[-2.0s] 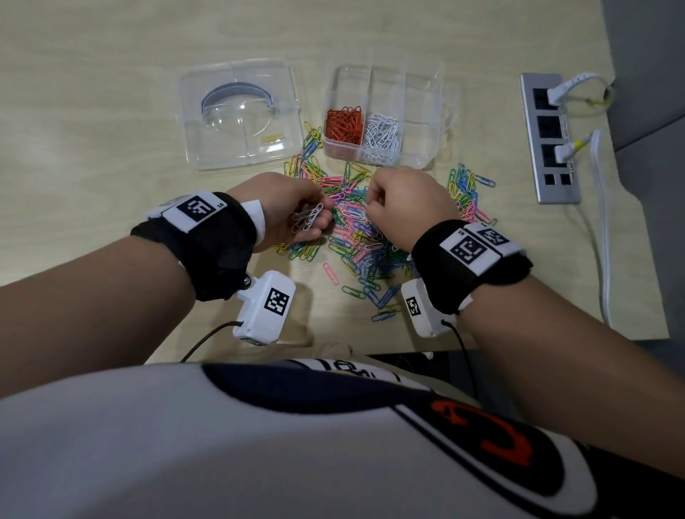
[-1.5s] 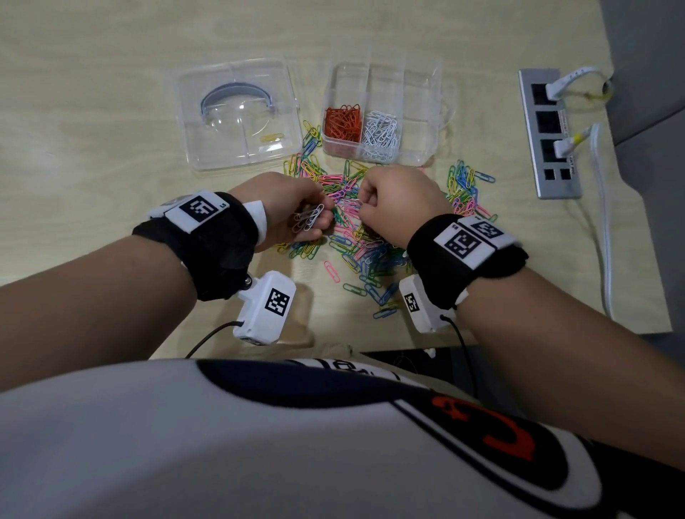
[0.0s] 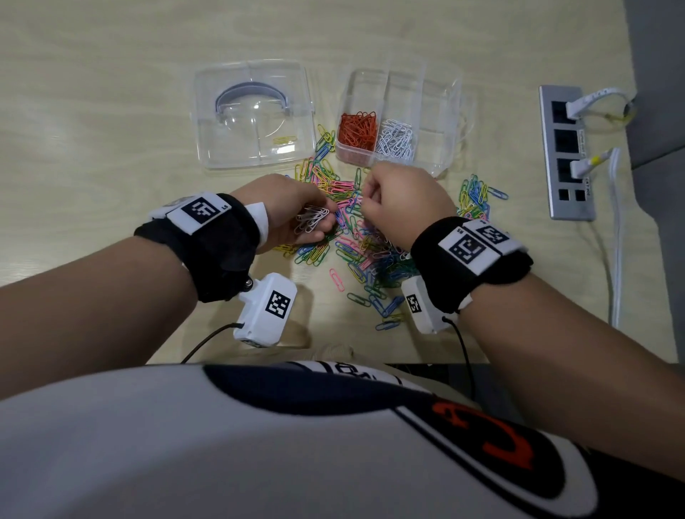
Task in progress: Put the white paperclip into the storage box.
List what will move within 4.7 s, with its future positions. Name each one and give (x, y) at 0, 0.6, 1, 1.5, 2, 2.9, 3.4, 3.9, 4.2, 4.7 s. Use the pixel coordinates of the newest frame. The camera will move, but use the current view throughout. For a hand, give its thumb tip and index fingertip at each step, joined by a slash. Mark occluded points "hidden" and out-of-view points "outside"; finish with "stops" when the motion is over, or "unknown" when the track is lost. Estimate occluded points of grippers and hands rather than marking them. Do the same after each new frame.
bunch of white paperclips: (311, 219) (317, 217) (316, 219) (317, 220) (316, 222) (325, 221) (335, 224) (308, 229) (309, 230) (270, 220)
pile of colored paperclips: (365, 230) (369, 231) (369, 231) (372, 230) (372, 230) (372, 230) (372, 230) (372, 230) (372, 230) (355, 220)
white paperclip: hidden hidden hidden hidden hidden (393, 211) (363, 191) hidden hidden hidden
left hand: (326, 197)/(336, 208) (331, 191)/(341, 205) (334, 195)/(342, 209) (335, 197)/(343, 209) (334, 200)/(342, 213) (343, 201)/(350, 213) (356, 190)/(362, 214) (324, 200)/(334, 220) (327, 195)/(335, 210) (281, 188)/(292, 207)
right hand: (366, 197)/(362, 198) (372, 221)/(385, 213) (368, 220)/(386, 198) (400, 189)/(395, 179) (399, 195)/(386, 196) (398, 216)/(385, 212) (375, 191)/(372, 190) (389, 188)/(386, 189) (323, 211)/(318, 209) (343, 199)/(343, 188)

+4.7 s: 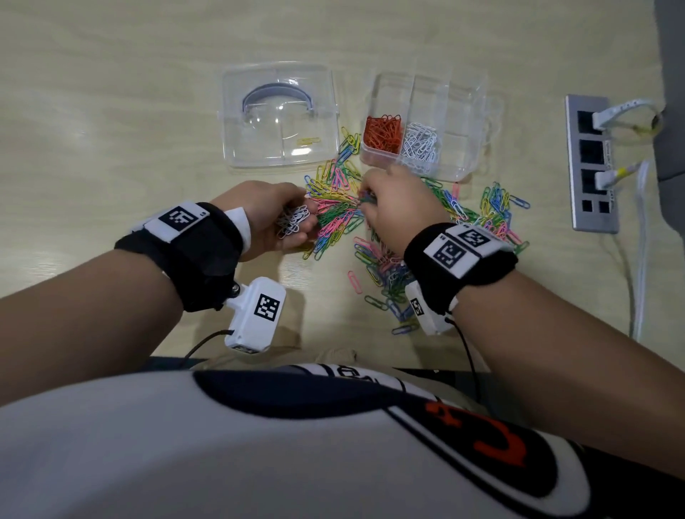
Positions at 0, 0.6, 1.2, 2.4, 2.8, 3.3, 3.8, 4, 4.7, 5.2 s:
bunch of white paperclips: (292, 220) (285, 213) (287, 217) (248, 195) (256, 208) (268, 212) (326, 220) (335, 219) (337, 226) (342, 231)
pile of colored paperclips: (375, 224) (371, 218) (386, 222) (392, 213) (396, 208) (396, 208) (398, 224) (406, 227) (408, 226) (418, 234)
white paperclip: hidden hidden hidden (303, 213) (312, 214) (324, 215) hidden hidden hidden hidden
left hand: (304, 189)/(316, 208) (303, 187)/(310, 204) (302, 188)/(311, 204) (262, 165)/(271, 182) (271, 181)/(280, 195) (284, 183)/(292, 202) (346, 196)/(350, 212) (355, 197)/(359, 214) (360, 204)/(363, 223) (363, 211)/(367, 226)
right hand: (364, 202)/(365, 190) (330, 232)/(361, 191) (418, 192)/(406, 181) (324, 202)/(321, 199) (311, 200)/(307, 199) (330, 211)/(336, 207) (396, 257)/(425, 233) (400, 290)/(426, 258) (409, 235)/(407, 240) (396, 238)/(393, 237)

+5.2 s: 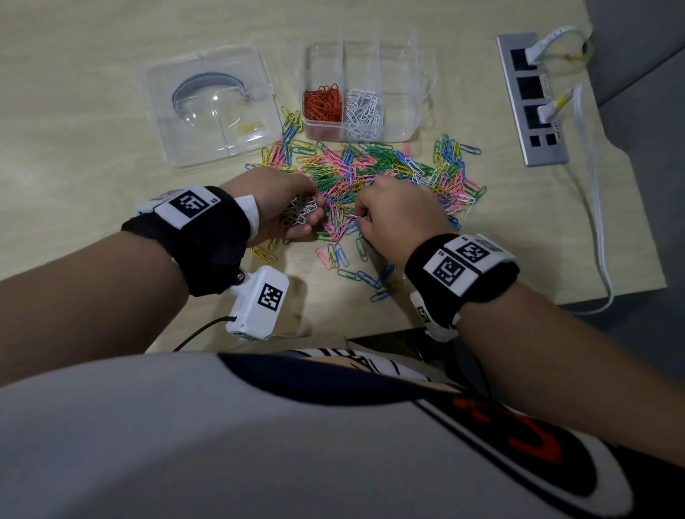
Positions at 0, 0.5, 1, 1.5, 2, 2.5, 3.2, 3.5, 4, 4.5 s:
bunch of white paperclips: (300, 210) (322, 216) (326, 213) (318, 213) (314, 210) (311, 210) (310, 213) (309, 214) (318, 219) (283, 196)
white paperclip: (352, 216) (331, 205) hidden hidden hidden hidden hidden hidden hidden hidden
left hand: (317, 186)/(323, 200) (343, 177)/(348, 198) (341, 190)/(350, 204) (340, 188)/(342, 201) (332, 185)/(337, 200) (327, 186)/(333, 200) (327, 189)/(333, 204) (325, 193)/(332, 205) (337, 191)/(342, 207) (295, 169)/(305, 186)
right hand: (355, 207)/(354, 207) (342, 200)/(338, 199) (367, 177)/(367, 186) (417, 176)/(413, 184) (393, 230)/(396, 226) (398, 233)/(400, 231) (405, 192)/(395, 183) (402, 235)/(403, 237) (337, 199)/(334, 200) (356, 208)/(358, 213)

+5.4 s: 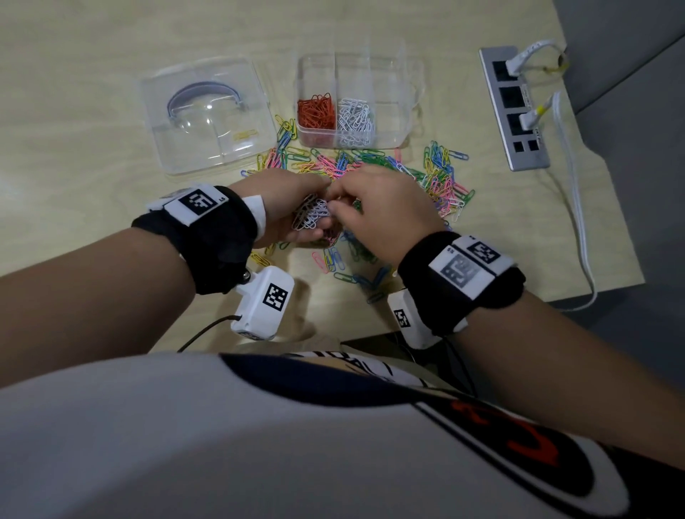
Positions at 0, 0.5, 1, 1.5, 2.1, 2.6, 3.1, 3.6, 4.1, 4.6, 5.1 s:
bunch of white paperclips: (311, 212) (309, 212) (309, 213) (319, 212) (348, 206) (345, 212) (343, 212) (334, 212) (341, 211) (338, 213) (332, 214)
white paperclip: hidden hidden hidden (419, 178) (396, 183) hidden hidden hidden hidden hidden hidden
left hand: (333, 180)/(338, 199) (324, 182)/(333, 202) (325, 186)/(332, 204) (338, 183)/(344, 203) (364, 168)/(371, 198) (357, 173)/(368, 202) (363, 168)/(369, 188) (348, 170)/(358, 199) (352, 164)/(363, 191) (353, 175)/(361, 200) (348, 178)/(354, 201)
right hand: (331, 200)/(327, 198) (357, 226)/(392, 186) (395, 194)/(392, 178) (414, 180)/(412, 174) (407, 175)/(396, 171) (395, 169)/(405, 165) (354, 184)/(361, 192) (409, 163)/(405, 166) (360, 186)/(361, 186) (427, 157)/(420, 150) (434, 190)/(417, 188)

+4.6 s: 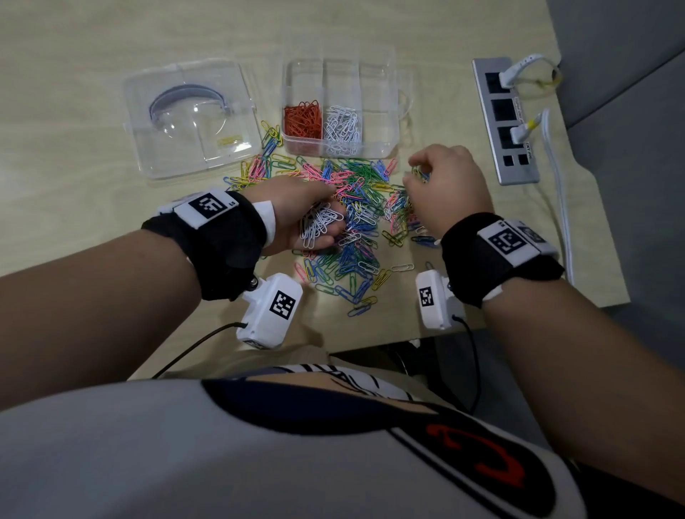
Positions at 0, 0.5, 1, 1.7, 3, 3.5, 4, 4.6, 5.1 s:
bunch of white paperclips: (320, 224) (314, 225) (309, 225) (309, 226) (300, 225) (299, 225) (312, 232) (315, 237) (319, 240)
white paperclip: hidden hidden hidden hidden hidden (353, 207) (322, 219) hidden hidden
white paperclip: (402, 268) (402, 268) (402, 268) (402, 268) (402, 268) (402, 268) (402, 268) (376, 303) (378, 278)
left hand: (336, 186)/(344, 212) (331, 189)/(337, 213) (330, 190)/(333, 213) (329, 191)/(335, 214) (316, 189)/(324, 212) (315, 187)/(324, 211) (335, 202)/(340, 217) (334, 207)/(339, 227) (340, 210)/(345, 232)
right hand: (413, 170)/(407, 162) (420, 203)/(403, 200) (401, 195)/(393, 189) (406, 204)/(401, 206) (356, 214)/(353, 209) (356, 202)/(353, 205) (331, 216)/(330, 209) (368, 316)/(399, 308) (379, 281)/(391, 278)

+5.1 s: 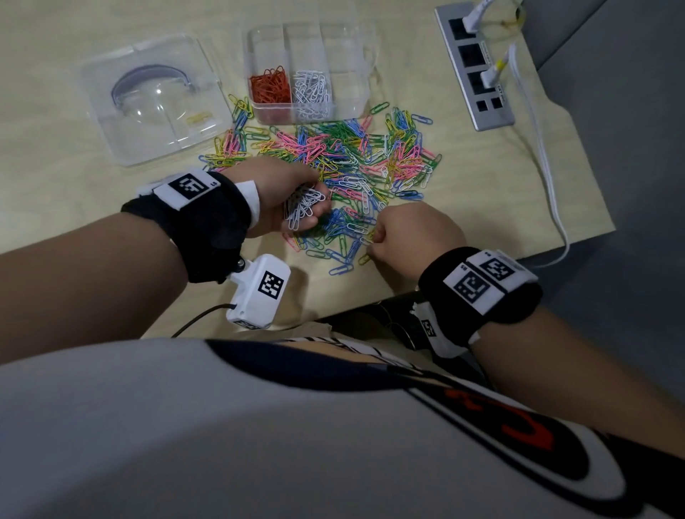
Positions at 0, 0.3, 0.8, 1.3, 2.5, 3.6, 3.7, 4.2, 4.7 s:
bunch of white paperclips: (303, 204) (312, 212) (312, 208) (321, 209) (321, 205) (298, 198) stops
white paperclip: (367, 240) (370, 205) hidden hidden hidden hidden hidden hidden hidden
white paperclip: hidden hidden hidden hidden hidden (350, 174) (349, 169) (354, 159) (323, 165)
left hand: (319, 172)/(328, 193) (328, 177)/(339, 202) (329, 174)/(338, 199) (336, 169)/(347, 197) (337, 168)/(347, 196) (309, 156)/(323, 184) (310, 154)/(323, 184) (310, 153)/(323, 183) (313, 145)/(328, 179)
right hand: (368, 240)/(380, 236) (371, 205)/(375, 211) (362, 220)/(361, 220) (372, 168)/(363, 172) (408, 200)/(400, 200) (359, 173)/(359, 180) (356, 167)/(356, 169) (360, 161)/(359, 158) (336, 162)/(328, 160)

